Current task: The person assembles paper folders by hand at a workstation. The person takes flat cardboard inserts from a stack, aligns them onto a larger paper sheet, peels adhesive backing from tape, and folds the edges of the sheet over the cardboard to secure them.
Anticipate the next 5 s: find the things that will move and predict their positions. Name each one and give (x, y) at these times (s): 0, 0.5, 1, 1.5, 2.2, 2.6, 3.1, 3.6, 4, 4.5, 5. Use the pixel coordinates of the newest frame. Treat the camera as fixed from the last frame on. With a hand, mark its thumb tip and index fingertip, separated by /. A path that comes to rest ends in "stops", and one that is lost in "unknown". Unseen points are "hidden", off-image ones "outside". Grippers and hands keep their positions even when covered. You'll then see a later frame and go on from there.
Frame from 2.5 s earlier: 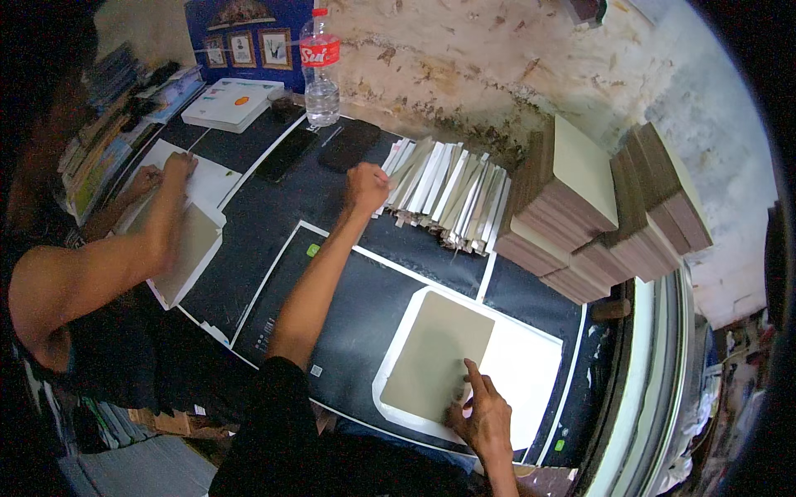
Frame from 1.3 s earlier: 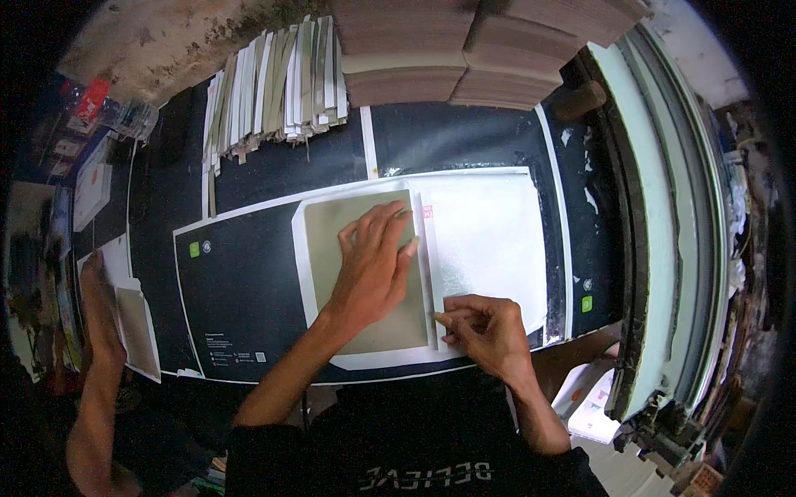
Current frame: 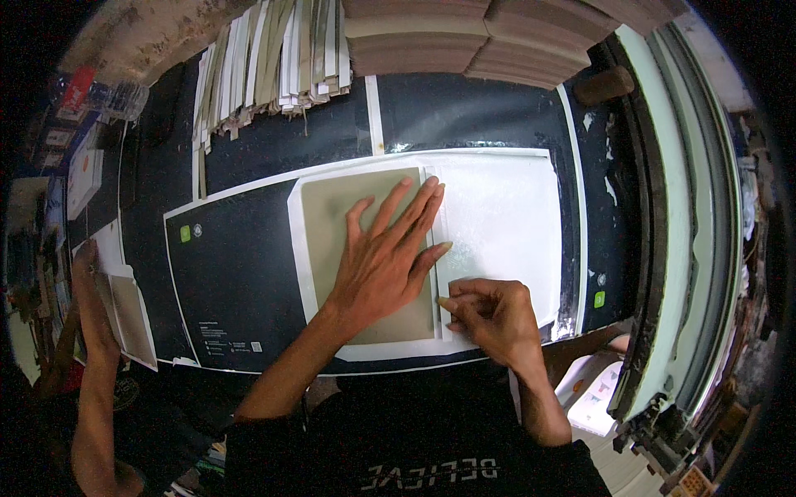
grey-brown cardboard insert: outside outside outside outside outside outside outside outside outside outside (402, 65)
left hand: (436, 248)/(439, 192) (436, 246)/(437, 189) (435, 244)/(437, 187) (432, 239)/(431, 183) (435, 241)/(435, 184) (413, 100)/(409, 45) outside unknown
right hand: (459, 300)/(452, 293) (449, 304)/(458, 300) (456, 302)/(459, 299) (461, 303)/(468, 254) (458, 316)/(458, 250) (452, 315)/(446, 258) (465, 332)/(465, 283) (464, 333)/(464, 297) (465, 334)/(468, 300) (453, 353)/(454, 321) (527, 275)/(554, 209)

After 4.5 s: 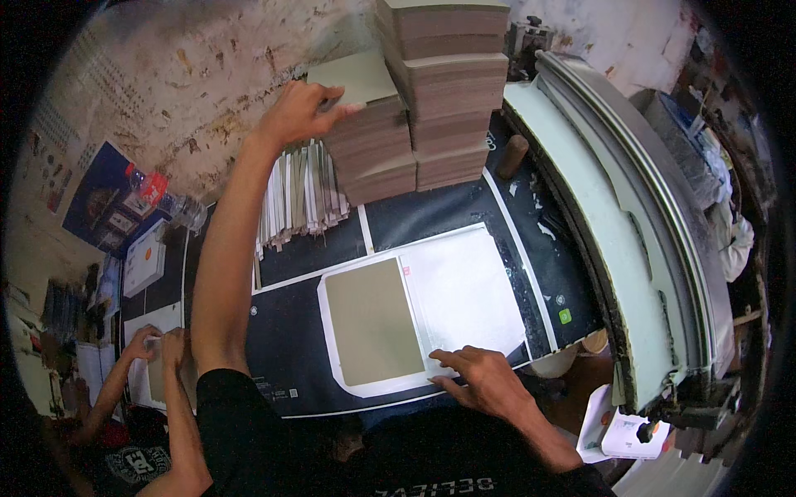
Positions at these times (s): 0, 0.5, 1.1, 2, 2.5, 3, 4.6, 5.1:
grey-brown cardboard insert: (352, 78) (363, 195) (473, 297) (469, 301) (460, 300) stops
left hand: (355, 107)/(345, 87) (357, 287)/(305, 266) (431, 313)/(407, 266) (445, 333)/(424, 274) (441, 331)/(424, 274) unknown
right hand: (441, 378)/(438, 355) (459, 293)/(480, 254) (496, 286)/(509, 259) (493, 291)/(511, 262) (473, 343)/(475, 272) (473, 346)/(476, 272) (470, 344)/(466, 266) (468, 346)/(467, 266)

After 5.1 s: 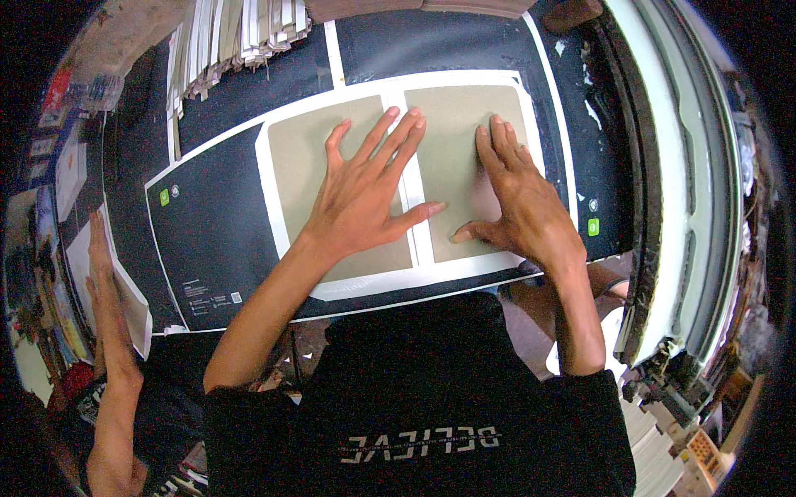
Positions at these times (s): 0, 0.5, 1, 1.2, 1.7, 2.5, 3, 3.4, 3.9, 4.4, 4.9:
left hand: (438, 208)/(422, 121) (415, 173)/(403, 113) (412, 174)/(404, 116) (411, 173)/(416, 116) (413, 174)/(420, 117) (302, 139)/(269, 121) (304, 142)/(274, 123) (309, 142)/(278, 124) (303, 142)/(275, 115) (301, 139)/(266, 100) (296, 136)/(264, 95)
right hand: (469, 234)/(487, 125) (431, 249)/(463, 141) (428, 255)/(459, 146) (428, 253)/(458, 145) (429, 250)/(462, 146) (402, 213)/(408, 128) (306, 117)/(280, 100) (353, 128)/(328, 85) (345, 153)/(328, 105) (350, 143)/(339, 96) (303, 119)/(303, 105)

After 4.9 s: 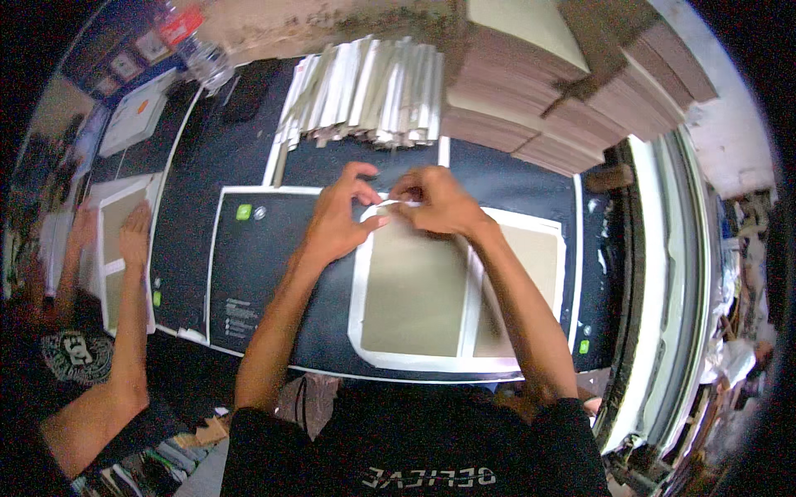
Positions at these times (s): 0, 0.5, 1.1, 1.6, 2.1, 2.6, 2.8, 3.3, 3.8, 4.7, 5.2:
left hand: (386, 220)/(375, 174) (379, 209)/(372, 168) (373, 221)/(360, 164) (373, 211)/(356, 163) (374, 212)/(353, 165) (373, 216)/(356, 165) (383, 231)/(367, 174) (391, 249)/(355, 191) (369, 228)/(343, 176) (365, 218)/(336, 175) (391, 235)/(356, 181)
right hand: (398, 209)/(398, 196) (395, 204)/(394, 197) (401, 208)/(385, 195) (397, 211)/(386, 200) (410, 237)/(397, 214) (411, 243)/(395, 217) (413, 239)/(403, 208) (411, 241)/(398, 186) (407, 244)/(389, 190) (397, 214)/(383, 205) (407, 228)/(391, 212)

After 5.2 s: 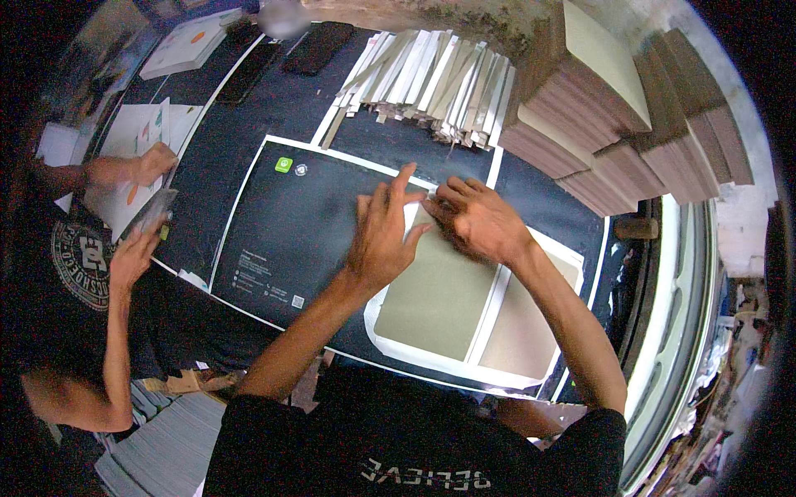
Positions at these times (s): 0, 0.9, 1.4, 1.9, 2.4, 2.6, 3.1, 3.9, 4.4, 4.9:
large white paper sheet: (496, 299) (494, 298) (494, 299) (495, 300) (497, 300) (495, 298) (495, 298) (471, 294) stops
left hand: (427, 227)/(409, 164) (427, 242)/(424, 191) (426, 248)/(422, 199) (438, 297)/(408, 224) (437, 309)/(423, 260) (435, 299)/(425, 287) (323, 218)/(373, 189) (554, 262)/(565, 247) (560, 259)/(570, 244) (559, 257)/(574, 231)
right hand: (444, 224)/(432, 204) (440, 266)/(441, 227) (438, 267)/(444, 227) (437, 249)/(441, 187) (446, 243)/(446, 204) (457, 237)/(463, 213) (362, 360)/(437, 250) (580, 275)/(584, 257) (577, 272)/(576, 262) (575, 273)/(576, 265)

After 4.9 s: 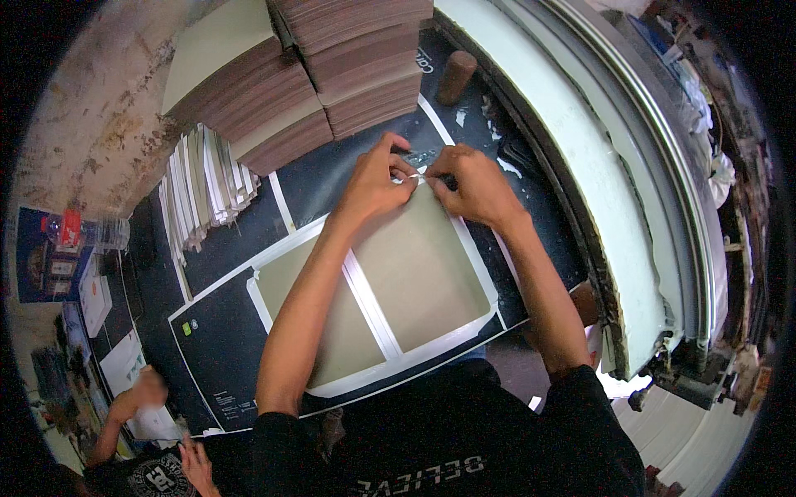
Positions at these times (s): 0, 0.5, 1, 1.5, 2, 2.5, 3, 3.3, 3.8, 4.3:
left hand: (413, 184)/(406, 148) (415, 198)/(417, 143) (416, 207)/(416, 150) (417, 212)/(417, 164) (414, 203)/(399, 152) (416, 204)/(418, 159) (416, 202)/(409, 167) (418, 209)/(416, 166) (416, 204)/(416, 156) (410, 201)/(425, 154)
right hand: (437, 184)/(434, 175) (433, 210)/(433, 195) (451, 196)/(435, 138) (446, 193)/(413, 134) (431, 196)/(401, 138) (449, 200)/(431, 128) (449, 197)/(406, 137) (444, 195)/(423, 126) (432, 196)/(429, 126) (432, 242)/(418, 184)

